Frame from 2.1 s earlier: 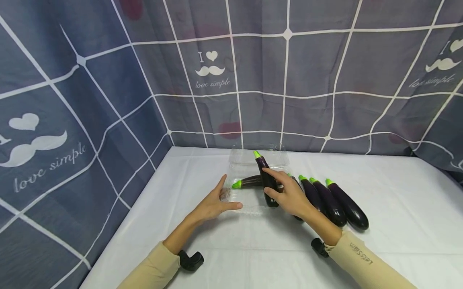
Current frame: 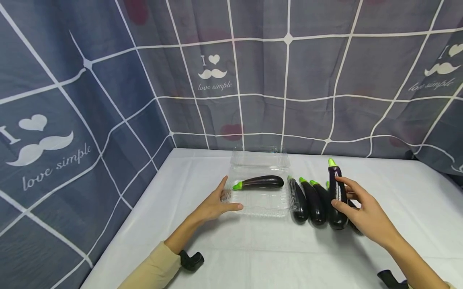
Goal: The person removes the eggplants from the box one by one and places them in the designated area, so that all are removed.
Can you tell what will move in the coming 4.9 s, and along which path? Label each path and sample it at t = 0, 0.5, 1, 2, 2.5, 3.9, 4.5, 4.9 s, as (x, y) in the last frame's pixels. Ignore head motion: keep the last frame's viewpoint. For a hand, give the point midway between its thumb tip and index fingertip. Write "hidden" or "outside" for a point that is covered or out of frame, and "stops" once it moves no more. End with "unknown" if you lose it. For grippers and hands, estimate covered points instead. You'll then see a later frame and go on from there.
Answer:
dark purple eggplant with green stem: (337, 195) (367, 202) (375, 205) (366, 209) stops
right hand: (334, 189) (363, 195) (371, 200) (367, 207) (367, 209) (367, 197) (342, 192) (310, 186)

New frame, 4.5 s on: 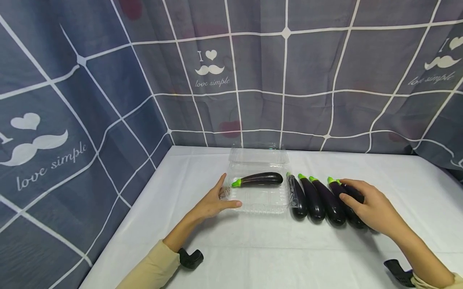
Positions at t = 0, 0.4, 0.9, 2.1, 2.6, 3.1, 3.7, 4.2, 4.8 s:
dark purple eggplant with green stem: (259, 179) (259, 179) (259, 179) (257, 179) (257, 180) (257, 184) (257, 188) (257, 189) (259, 184)
right hand: (341, 189) (308, 183) (276, 178) (260, 177) (260, 178) (259, 183) (258, 193) (257, 194) (257, 188)

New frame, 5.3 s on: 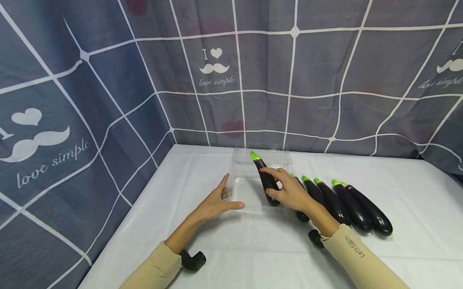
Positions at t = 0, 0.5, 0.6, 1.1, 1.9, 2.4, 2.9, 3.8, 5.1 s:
dark purple eggplant with green stem: (267, 179) (270, 174) (271, 173) (281, 165) (331, 178) (371, 192) (397, 203) (390, 210) (384, 208)
right hand: (262, 181) (266, 175) (266, 174) (279, 165) (329, 176) (369, 189) (397, 201) (389, 208) (393, 210)

